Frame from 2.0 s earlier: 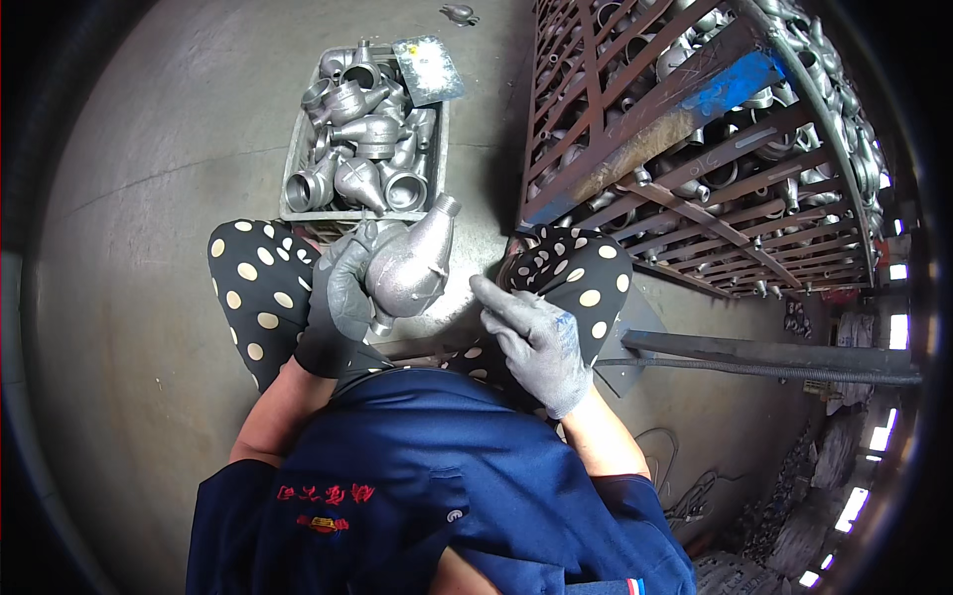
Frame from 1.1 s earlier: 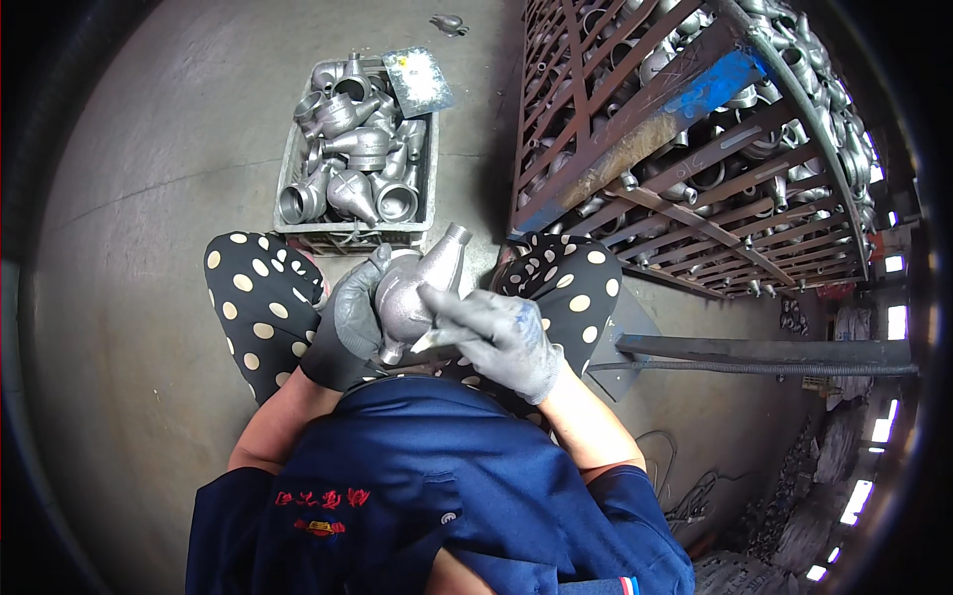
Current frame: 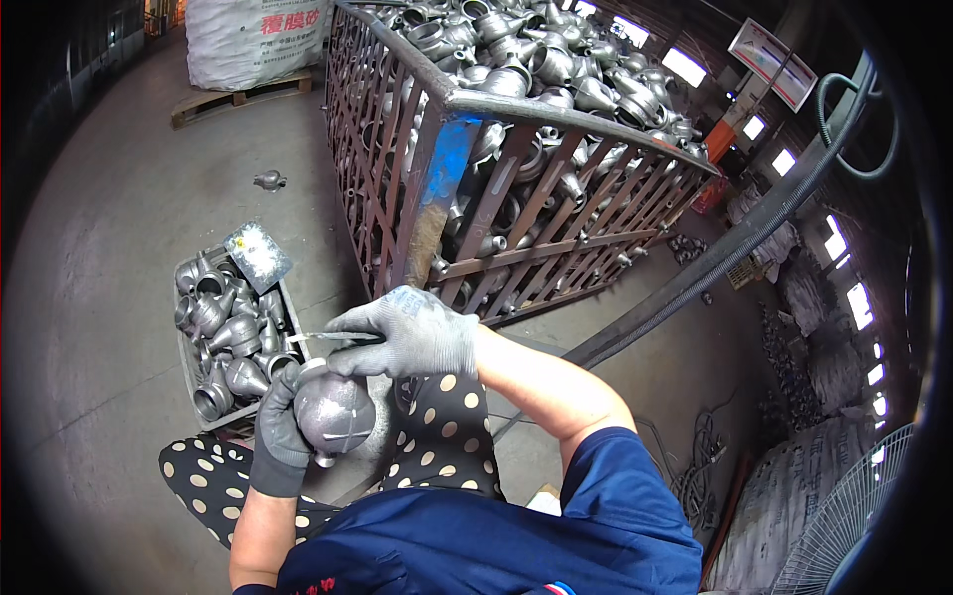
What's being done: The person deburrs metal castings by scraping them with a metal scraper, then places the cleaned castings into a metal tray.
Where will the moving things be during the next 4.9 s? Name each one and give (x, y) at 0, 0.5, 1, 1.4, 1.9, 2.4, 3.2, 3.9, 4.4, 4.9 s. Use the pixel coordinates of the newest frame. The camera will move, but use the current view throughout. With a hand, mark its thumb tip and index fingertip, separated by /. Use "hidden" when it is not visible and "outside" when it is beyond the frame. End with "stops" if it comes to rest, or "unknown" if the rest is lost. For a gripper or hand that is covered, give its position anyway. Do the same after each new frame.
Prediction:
flat metal scraper: (337, 336) (361, 318) (380, 304) (392, 294) (345, 340) (352, 329) (275, 358) (363, 334) (339, 367) (320, 421)
silver metal casting: (334, 409) (596, 42) hidden hidden hidden hidden hidden hidden hidden hidden
silver metal casting: (238, 335) (238, 335) (238, 335) (238, 335) (254, 341) (299, 374) (337, 427) (308, 410) (303, 426) (296, 427)
left hand: (286, 367)/(320, 364) (142, 349)/(147, 330) (185, 344)/(186, 345) (225, 340)/(209, 334) (247, 338)/(236, 327) (281, 404)/(273, 391) (298, 403)/(317, 393) (257, 415)/(278, 391) (261, 417)/(285, 400) (256, 425)/(281, 403)
right hand: (345, 370)/(346, 332) (673, 53)/(655, 37) (600, 53)/(594, 52) (398, 296)/(389, 288) (346, 359)/(339, 363) (342, 339)/(333, 353) (305, 400)/(303, 395) (357, 389)/(340, 379) (366, 396)/(349, 359) (360, 437)/(329, 413)

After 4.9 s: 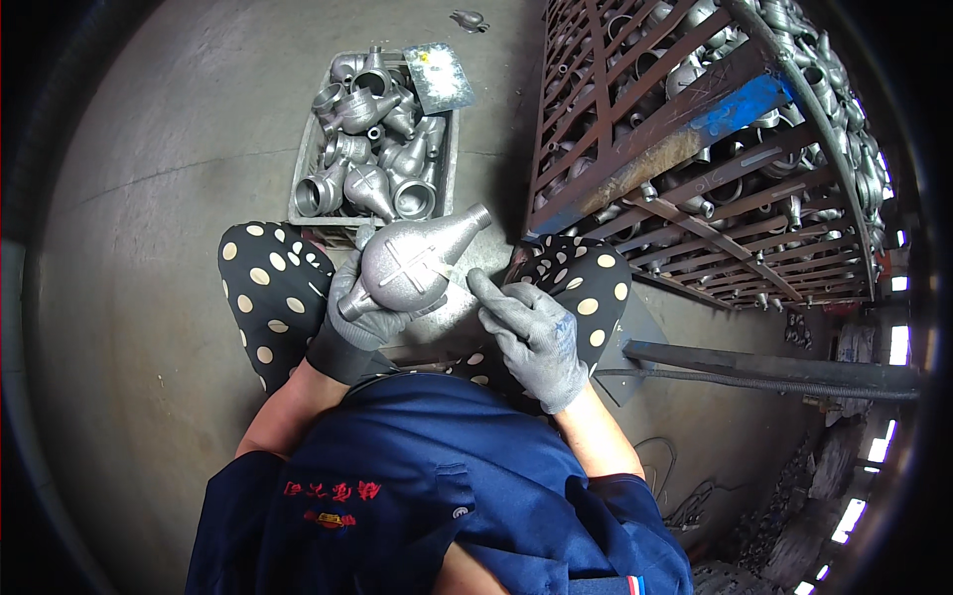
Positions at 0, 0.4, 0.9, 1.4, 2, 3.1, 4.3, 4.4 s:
flat metal scraper: (454, 277) (470, 274) (468, 277) (464, 288) (466, 283) (512, 293) (544, 207) (545, 217)
silver metal casting: (407, 265) (406, 264) (405, 263) (404, 261) (409, 259) (415, 263) (441, 274) (435, 270)
left hand: (364, 242)/(406, 232) (361, 239)/(407, 229) (358, 240)/(401, 235) (356, 239)/(399, 227) (353, 230)/(405, 226) (363, 235)/(405, 230) (379, 231)/(439, 241) (364, 223)/(430, 237)
right hand: (486, 318)/(474, 275) (501, 315)/(488, 272) (500, 319)/(486, 275) (501, 323)/(485, 280) (493, 323)/(478, 281) (504, 315)/(498, 266) (511, 238)/(495, 221) (508, 240)/(495, 226)

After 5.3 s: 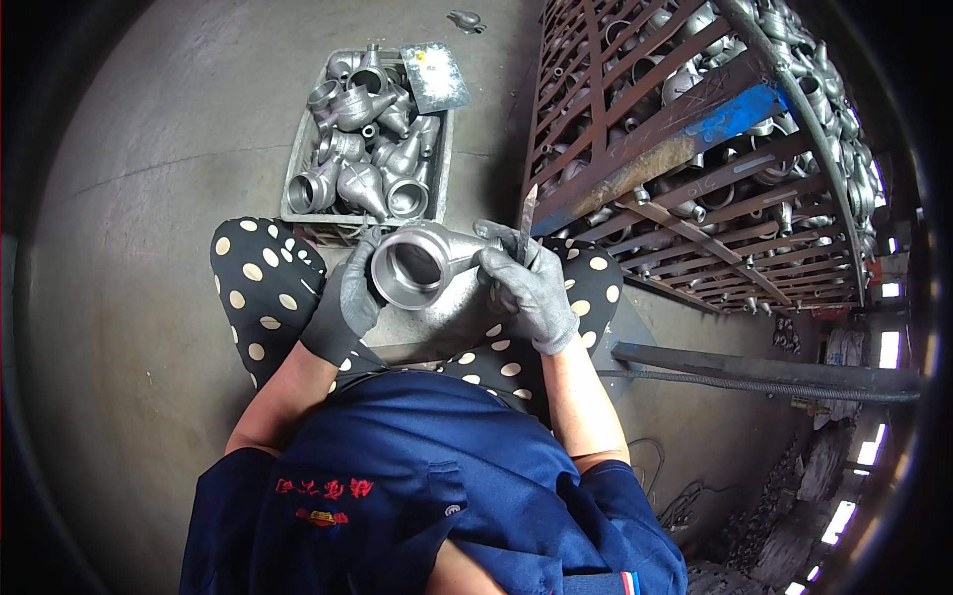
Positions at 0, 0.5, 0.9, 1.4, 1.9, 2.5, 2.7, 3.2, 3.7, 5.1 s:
flat metal scraper: (527, 223) (530, 215) (540, 193) (645, 179) (743, 174) (505, 220) (504, 220) (498, 208) (510, 213) (528, 204)
silver metal casting: (421, 265) (426, 252) (423, 245) (844, 110) hidden hidden hidden hidden hidden hidden
silver metal casting: (360, 184) (360, 184) (360, 184) (360, 184) (360, 184) (366, 202) (362, 193) (396, 189) (416, 230) (432, 236)
left hand: (370, 241)/(388, 230) (369, 238)/(391, 230) (356, 251)/(374, 226) (347, 204)/(367, 190) (323, 155)/(325, 148) (381, 219)/(394, 193) (375, 211)/(386, 184) (360, 194)/(357, 168) (358, 229)/(368, 215) (372, 225)/(389, 236)
right hand: (489, 249)/(478, 238) (497, 236)/(479, 238) (505, 228)/(490, 211) (892, 180)/(879, 167) (693, 184)/(674, 176) (493, 240)/(480, 235) (491, 241)/(479, 235) (477, 233)/(472, 221) (468, 242)/(456, 228) (476, 223)/(476, 213)

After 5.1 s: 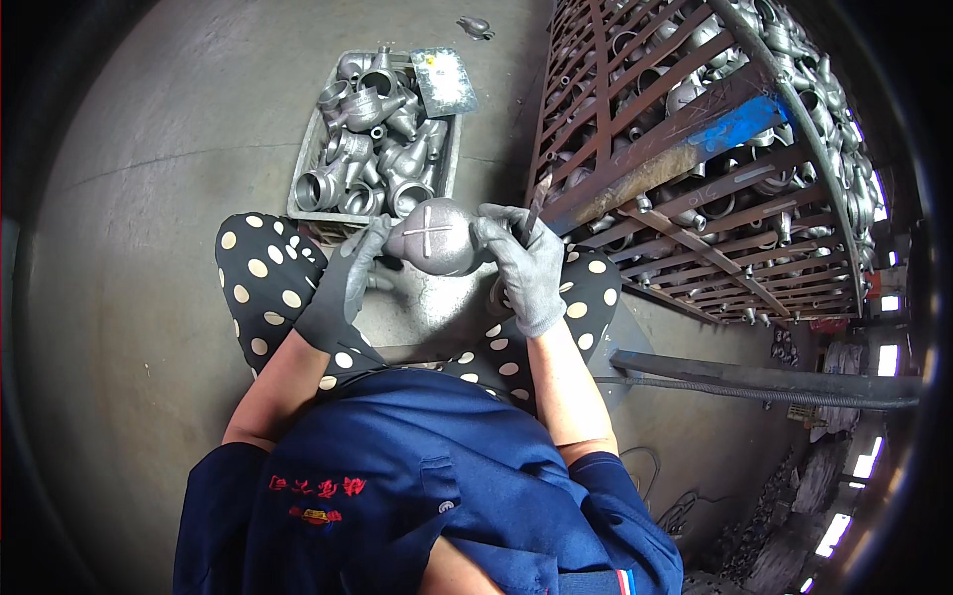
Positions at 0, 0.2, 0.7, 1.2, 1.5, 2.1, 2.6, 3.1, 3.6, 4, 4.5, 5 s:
flat metal scraper: (535, 208) (522, 202) (536, 207) (489, 262) (482, 263) (479, 259) (457, 258) (435, 258) (435, 269) (456, 294) (448, 269) (451, 273)
silver metal casting: (438, 237) (441, 246) (425, 260) (405, 239) (404, 236) (441, 272) (434, 243) (421, 230) stops
left hand: (380, 223)/(395, 236) (436, 267)/(419, 204) (400, 251)/(408, 215) (356, 215)/(406, 205) (351, 220)/(401, 208) (408, 279)/(415, 247) (392, 268)/(417, 235) (402, 275)/(412, 231) (403, 277)/(411, 233) (409, 280)/(413, 230) (412, 278)/(417, 228) (416, 276)/(419, 225)
right hand: (483, 225)/(482, 215) (477, 223)/(477, 217) (499, 223)/(489, 213) (458, 282)/(444, 275) (443, 283)/(438, 263) (461, 282)/(462, 250) (490, 285)/(486, 239) (459, 305)/(448, 260) (471, 312)/(454, 271) (477, 312)/(461, 278) (476, 307)/(465, 268) (481, 309)/(463, 270)

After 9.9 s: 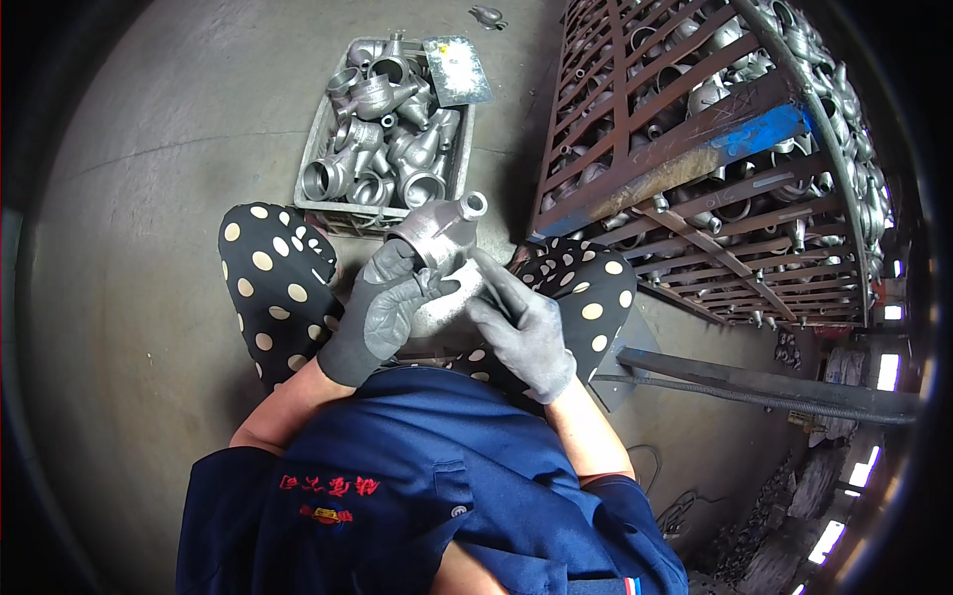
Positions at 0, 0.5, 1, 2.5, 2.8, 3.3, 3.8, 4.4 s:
flat metal scraper: (496, 297) (478, 295) (480, 296) (490, 275) (523, 245) (575, 241) (683, 236) hidden
silver metal casting: (438, 235) (451, 242) (453, 245) (445, 266) (469, 276) (477, 255) (567, 230) hidden
left hand: (424, 281)/(431, 236) (430, 288)/(435, 250) (434, 289)/(441, 253) (454, 299)/(456, 235) (454, 308)/(454, 284) (401, 251)/(413, 224) (407, 229)/(412, 192) (295, 128)/(290, 119)
right hand: (471, 303)/(471, 257) (466, 299)/(454, 246) (470, 307)/(461, 259) (479, 290)/(486, 260) (508, 273)/(507, 262) (542, 253)/(525, 262) (648, 233)/(632, 213) (876, 206)/(877, 202)

